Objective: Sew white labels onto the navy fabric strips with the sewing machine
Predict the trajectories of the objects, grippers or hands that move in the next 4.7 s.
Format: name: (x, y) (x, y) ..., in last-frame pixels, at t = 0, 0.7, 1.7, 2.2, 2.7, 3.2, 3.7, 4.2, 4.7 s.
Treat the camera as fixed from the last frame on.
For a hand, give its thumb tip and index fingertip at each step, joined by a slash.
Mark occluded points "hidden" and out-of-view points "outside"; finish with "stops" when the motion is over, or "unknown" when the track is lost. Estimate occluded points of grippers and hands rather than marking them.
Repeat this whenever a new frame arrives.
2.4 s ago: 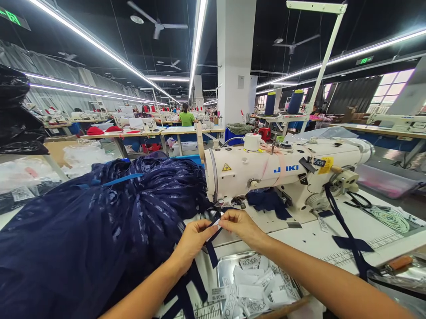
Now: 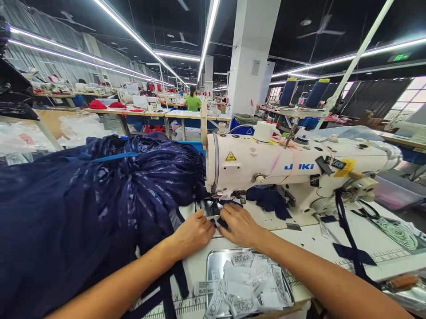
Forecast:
long navy fabric strip: (209, 222) (210, 216) (209, 217) (212, 211) (211, 209) (212, 205) (206, 207) (210, 208) (208, 205)
small navy fabric tab: (222, 223) (219, 219) (216, 222) (219, 215) (218, 210) (220, 208) (216, 208) stops
left hand: (212, 227)/(207, 234) (214, 225)/(215, 226) (208, 234)/(209, 238) (214, 225)/(216, 230) (213, 221)/(218, 226) (216, 218)/(218, 223) (195, 214)/(205, 213) (205, 227)/(218, 217) (202, 225)/(217, 217)
right hand: (220, 225)/(223, 223) (222, 217)/(224, 224) (227, 226)/(219, 224) (228, 218)/(218, 212) (229, 216)/(218, 210) (230, 211)/(218, 206) (223, 223)/(219, 213) (225, 219)/(217, 215) (224, 221)/(218, 218)

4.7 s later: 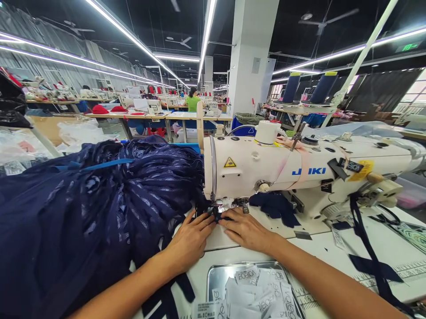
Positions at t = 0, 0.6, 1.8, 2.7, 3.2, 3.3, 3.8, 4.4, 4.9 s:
small navy fabric tab: (217, 215) (217, 214) (224, 218) (222, 217) (227, 216) (228, 215) (225, 217) stops
left hand: (202, 236)/(218, 225) (201, 232)/(216, 219) (206, 216)/(210, 208) (208, 212)/(210, 208) (206, 213)/(212, 208) (206, 212)/(211, 208) (201, 208)/(201, 212) (187, 169)/(194, 165) (189, 156)/(197, 162)
right hand: (226, 231)/(219, 227) (223, 231)/(218, 218) (237, 228)/(233, 234) (229, 230)/(225, 237) (237, 223)/(233, 224) (235, 224)/(233, 223) (231, 224)/(231, 222) (231, 225)/(225, 220) (229, 224)/(226, 219)

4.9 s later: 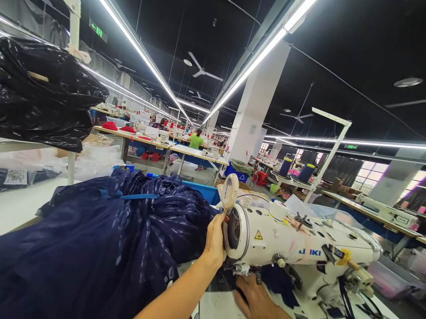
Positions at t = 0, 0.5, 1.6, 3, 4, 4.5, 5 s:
left hand: (227, 216)/(230, 221) (222, 205)/(221, 207) (233, 273)/(231, 268) (233, 281)/(230, 282) (227, 253)/(231, 252) (203, 294)/(215, 266) outside
right hand: (237, 293)/(234, 285) (239, 292)/(235, 289) (241, 288)/(241, 290) (242, 288)/(240, 288) (242, 285)/(241, 290) stops

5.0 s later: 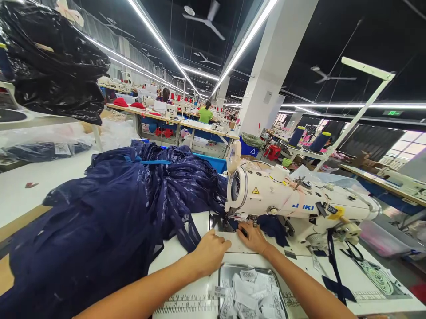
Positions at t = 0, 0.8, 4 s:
left hand: (218, 254)/(225, 256) (227, 231)/(226, 235) (229, 220)/(229, 218)
right hand: (239, 230)/(238, 233) (246, 234)/(247, 238) (234, 224)/(235, 226)

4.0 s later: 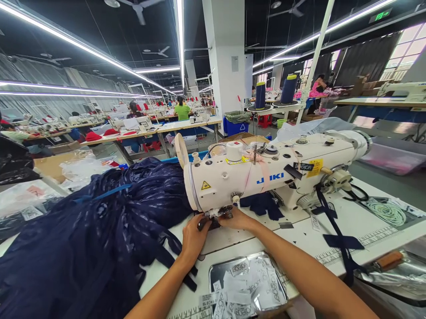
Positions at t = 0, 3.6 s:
black scissors: (357, 196) (414, 180)
right hand: (218, 221)/(219, 223) (408, 190)/(410, 196)

